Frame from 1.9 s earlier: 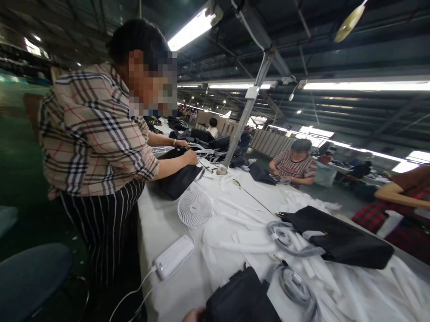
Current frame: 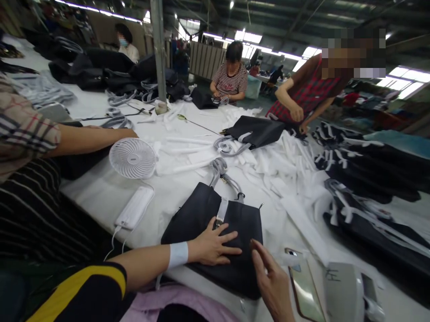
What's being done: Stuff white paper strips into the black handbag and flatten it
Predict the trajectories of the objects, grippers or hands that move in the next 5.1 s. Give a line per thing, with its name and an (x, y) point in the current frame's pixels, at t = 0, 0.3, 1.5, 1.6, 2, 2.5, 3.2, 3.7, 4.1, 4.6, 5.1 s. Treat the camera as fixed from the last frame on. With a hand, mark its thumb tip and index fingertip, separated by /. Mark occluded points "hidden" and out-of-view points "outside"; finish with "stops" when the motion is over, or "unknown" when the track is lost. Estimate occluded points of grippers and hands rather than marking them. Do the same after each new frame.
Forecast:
black handbag: (216, 238) (218, 237) (213, 238) (215, 240) (214, 237) (214, 234) (212, 237) (210, 237) (208, 236) (216, 240) (221, 237)
white paper strip: (304, 229) (304, 229) (304, 229) (304, 229) (304, 229) (298, 216) (375, 234) (254, 234) (253, 257) (297, 265) (289, 250)
left hand: (231, 263)/(242, 251) (211, 234)/(218, 233) (192, 196)/(201, 191) (222, 222)/(231, 209) (235, 274)/(251, 253) (235, 271)/(253, 253) (235, 269)/(252, 253) (236, 268)/(251, 251) (238, 269)/(252, 251) (242, 246)/(271, 244) (246, 243)/(243, 246)
right hand: (254, 252)/(252, 241) (226, 239)/(228, 226) (229, 243)/(230, 230) (229, 244)/(230, 230) (284, 239)/(277, 229) (303, 229)/(309, 225) (351, 235)/(357, 238) (260, 257)/(262, 243) (255, 267)/(263, 254) (295, 272)/(296, 275) (289, 266)/(291, 274)

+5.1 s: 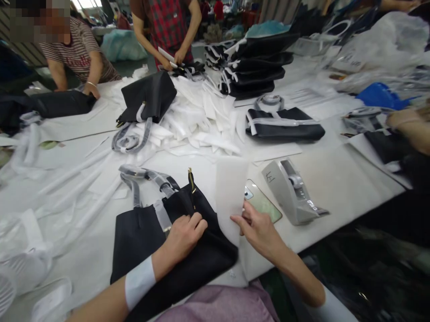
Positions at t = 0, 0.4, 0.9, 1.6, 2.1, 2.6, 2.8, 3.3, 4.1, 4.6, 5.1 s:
black handbag: (171, 249) (170, 250) (170, 251) (177, 247) (172, 239) (170, 244) (170, 245) (168, 246) (164, 263) (168, 261) (170, 256)
white paper strip: (230, 197) (209, 203) (204, 197) (199, 211) (192, 188) (192, 194) (185, 193) (178, 197) (182, 231) (165, 244) (148, 251)
left hand: (198, 224)/(199, 229) (201, 224)/(201, 229) (200, 223)/(201, 228) (208, 229)/(216, 210) (193, 204)/(194, 184) (190, 202)/(187, 202) (189, 200)/(186, 202) (193, 201)/(193, 196) (205, 206)/(204, 207) (207, 204)/(205, 206) (210, 203)/(207, 207)
right hand: (233, 216)/(239, 218) (223, 231)/(231, 234) (221, 233)/(228, 238) (230, 223)/(225, 229) (206, 197)/(208, 208) (210, 200)/(210, 199) (208, 202)/(208, 209) (203, 207)/(203, 212) (226, 244)/(228, 252) (222, 254)/(223, 252) (220, 243)/(228, 247)

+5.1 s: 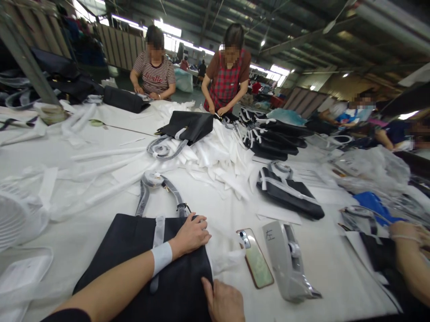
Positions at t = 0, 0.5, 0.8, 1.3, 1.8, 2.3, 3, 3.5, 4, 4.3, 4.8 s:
black handbag: (153, 273) (153, 267) (153, 263) (156, 260) (153, 268) (137, 267) (133, 258) (135, 256) (148, 247) stops
white paper strip: hidden hidden hidden (232, 177) (183, 197) (52, 255) (74, 238) (104, 233) (108, 234) (102, 231) (109, 228)
left hand: (210, 234)/(206, 237) (206, 301)/(217, 261) (203, 299)/(218, 262) (203, 271)/(214, 261) (200, 288)/(199, 244) (62, 265)/(73, 253) (72, 279)/(83, 267) (82, 285)/(71, 297) (89, 288)/(86, 301) (81, 275)/(91, 262) (107, 282)/(105, 261)
right hand: (208, 281)/(211, 290) (209, 280)/(212, 288) (241, 226)/(241, 236) (237, 185)/(237, 191) (198, 225)/(203, 214) (104, 270)/(96, 263) (89, 272)/(93, 273) (91, 268)/(94, 272) (88, 264)/(96, 267) (91, 258)/(96, 262) (93, 252)/(97, 255)

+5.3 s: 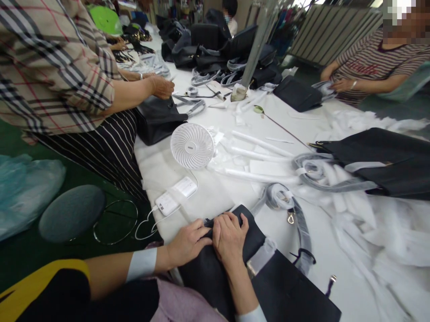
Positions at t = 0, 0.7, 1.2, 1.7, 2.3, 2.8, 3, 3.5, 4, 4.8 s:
black handbag: (250, 276) (248, 277) (248, 274) (252, 273) (240, 295) (232, 299) (231, 292) (231, 288) (236, 289) (234, 285)
white paper strip: (225, 215) (201, 228) (202, 229) (215, 219) hidden hidden hidden hidden hidden hidden
left hand: (211, 238)/(209, 237) (189, 258)/(184, 243) (185, 245)/(184, 244) (204, 268)/(215, 237) (203, 262)/(212, 237) outside outside outside outside outside
right hand: (218, 220)/(214, 223) (218, 217)/(215, 219) (216, 218)/(214, 219) (221, 219)/(216, 213) (245, 295)/(251, 276) outside outside outside outside outside

